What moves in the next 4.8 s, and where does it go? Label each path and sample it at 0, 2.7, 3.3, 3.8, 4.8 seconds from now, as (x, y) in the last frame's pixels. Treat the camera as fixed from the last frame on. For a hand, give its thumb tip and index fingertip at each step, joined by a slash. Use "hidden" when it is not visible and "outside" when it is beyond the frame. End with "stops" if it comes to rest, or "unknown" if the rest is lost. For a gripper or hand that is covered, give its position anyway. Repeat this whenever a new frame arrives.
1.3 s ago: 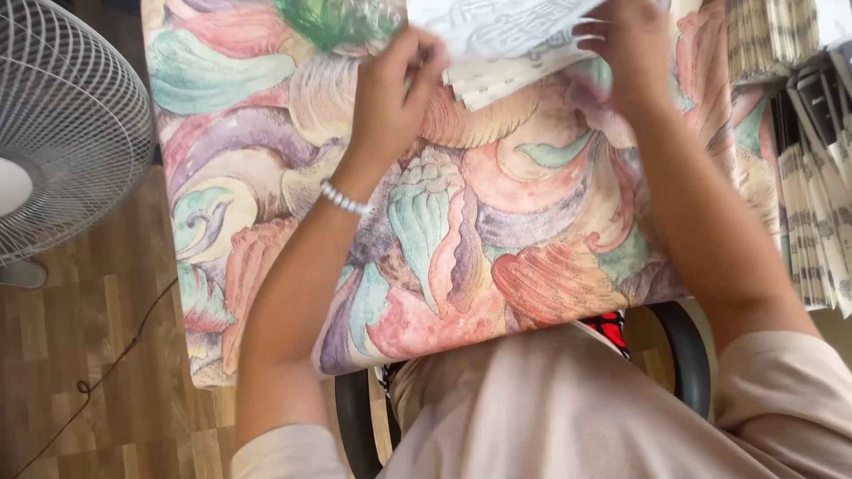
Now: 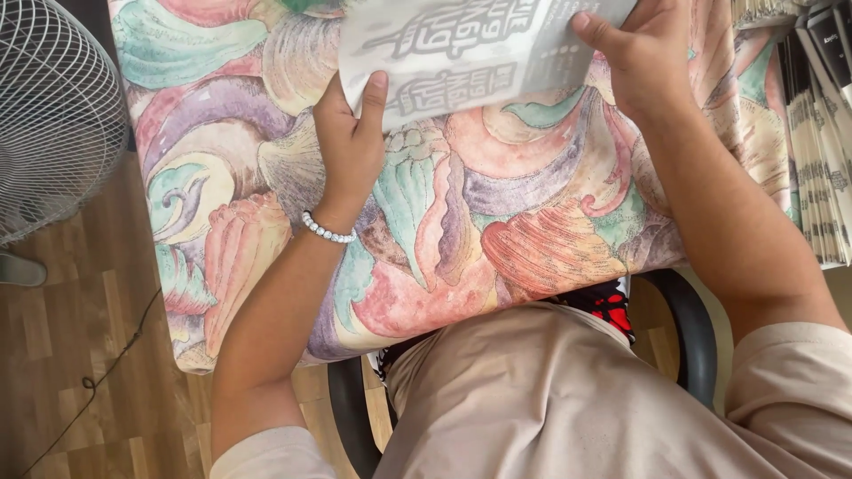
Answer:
printed shawarma paper wrapper: (479, 48) (511, 161) (497, 193) (494, 189) (489, 194)
left hand: (379, 77)/(382, 59) (419, 213)/(409, 194) (400, 136)/(409, 127) (387, 135)/(402, 125) (390, 136)/(400, 136)
right hand: (570, 18)/outside (490, 84)/(486, 88) (464, 114)/(459, 122) (482, 117)/(458, 120) (482, 126)/(429, 129)

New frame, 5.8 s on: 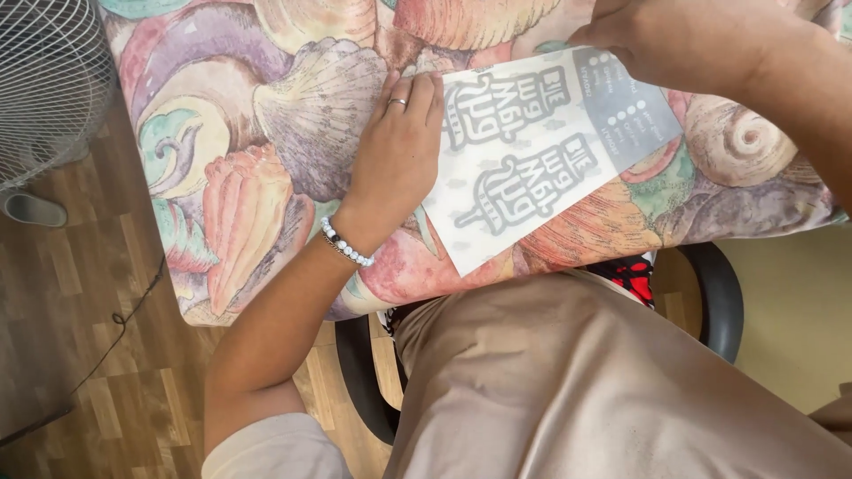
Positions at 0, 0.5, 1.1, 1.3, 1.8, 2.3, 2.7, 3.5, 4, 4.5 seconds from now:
left hand: (418, 118)/(438, 76) (419, 115)/(448, 67) (418, 112)/(475, 59) (425, 104)/(476, 63) (437, 104)/(483, 64) (440, 116)/(480, 62) (431, 98)/(455, 62) (432, 105)/(451, 65) (436, 101)/(456, 72) (525, 106)/(520, 62)
right hand: (619, 34)/(572, 42) (646, 39)/(568, 42) (635, 49)/(565, 51) (635, 49)/(563, 54) (641, 48)/(576, 55) (563, 48)/(549, 49) (633, 41)/(609, 56) (625, 41)/(619, 70) (611, 49)/(607, 70) (654, 39)/(643, 14)

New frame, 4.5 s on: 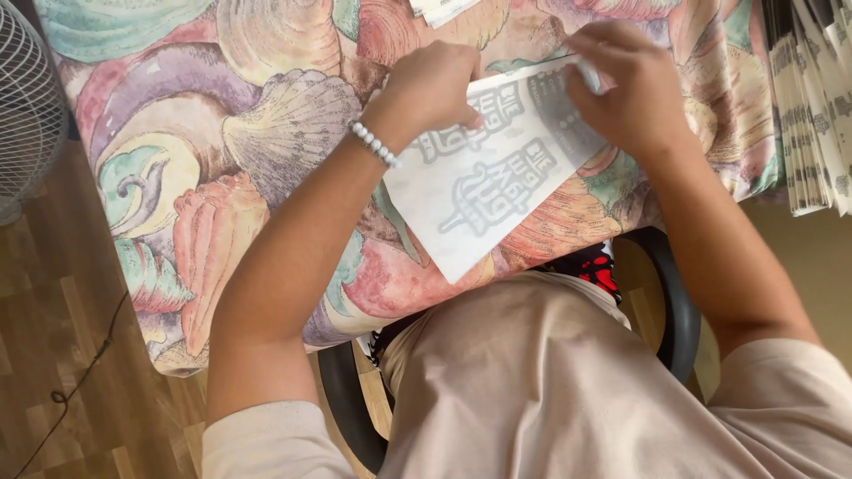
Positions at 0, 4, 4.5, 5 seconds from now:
printed shawarma paper wrapper: (495, 157) (487, 125) (499, 122) (497, 125)
left hand: (481, 126)/(471, 89) (394, 117)/(410, 116) (422, 153)/(421, 149) (420, 169)/(425, 148)
right hand: (581, 62)/(569, 43) (460, 199)/(459, 167) (482, 182)/(477, 165) (480, 181)/(487, 169)

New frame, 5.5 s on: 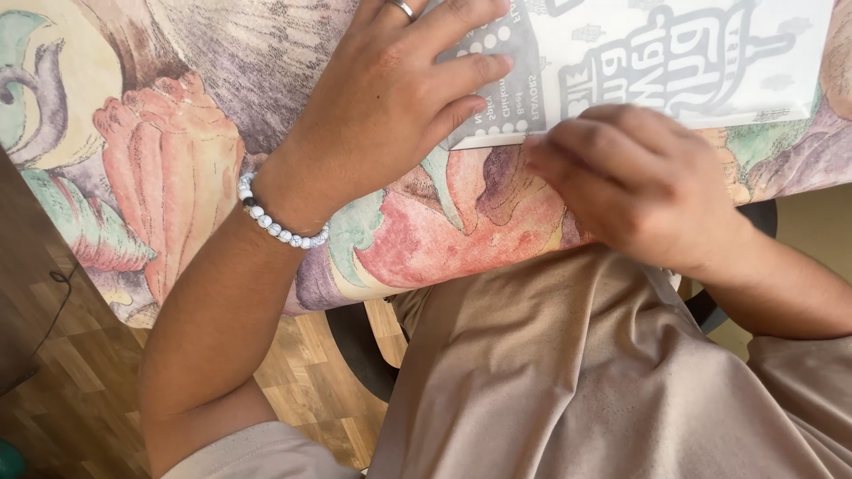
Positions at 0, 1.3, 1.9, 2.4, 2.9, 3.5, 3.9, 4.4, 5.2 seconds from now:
printed shawarma paper wrapper: (626, 47) (634, 43) (681, 102) (660, 93) (651, 75) (640, 74) (648, 78) (652, 74) (674, 71)
left hand: (482, 105)/(504, 69) outside/(431, 6) (495, 125)/(497, 118) (485, 144)/(495, 137) (485, 142)/(496, 140) (487, 149)/(495, 144) (473, 139)/(492, 134) (468, 144)/(491, 131) (467, 150)/(495, 141)
right hand: (534, 151)/(539, 145) (488, 204)/(478, 152) (536, 222)/(547, 197) (541, 157)/(552, 136) (570, 119)/(555, 131) (643, 116)/(617, 121) (682, 112)/(659, 115) (713, 104)/(711, 118) (583, 143)/(599, 147)

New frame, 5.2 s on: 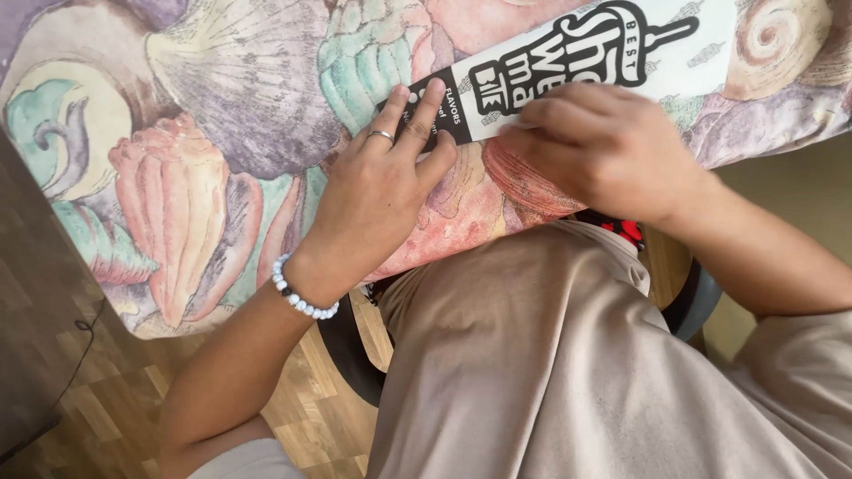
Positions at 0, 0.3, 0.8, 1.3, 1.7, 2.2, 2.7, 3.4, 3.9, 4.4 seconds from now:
printed shawarma paper wrapper: (566, 73) (569, 63) (559, 66) (572, 63) (565, 68) (571, 50) (565, 48) (552, 52) (558, 59) (553, 64)
left hand: (414, 155)/(439, 146) (415, 159)/(439, 146) (421, 155)/(443, 149) (436, 153)/(453, 139) (433, 151)/(453, 137) (420, 162)/(503, 112) (435, 138)/(478, 115) (431, 145)/(456, 131) (413, 151)/(456, 132) (436, 160)/(495, 114)
right hand: (505, 138)/(519, 140) (552, 126)/(543, 115) (535, 112)/(526, 78) (471, 92)/(462, 73) (550, 32)/(544, 70) outside (664, 95)/(635, 90) (669, 93)/(631, 93) (525, 47)/(483, 57) (568, 116)/(553, 118)

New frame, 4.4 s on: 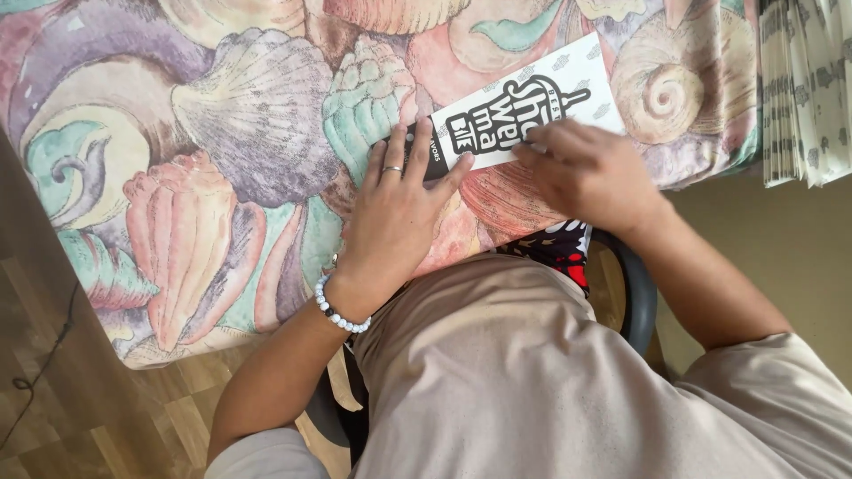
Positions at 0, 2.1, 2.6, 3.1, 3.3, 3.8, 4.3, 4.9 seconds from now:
printed shawarma paper wrapper: (516, 114) outside outside outside outside hidden hidden hidden
left hand: (423, 191)/(472, 153) outside outside outside outside outside outside outside
right hand: (530, 155)/(518, 157) outside outside outside outside outside outside outside

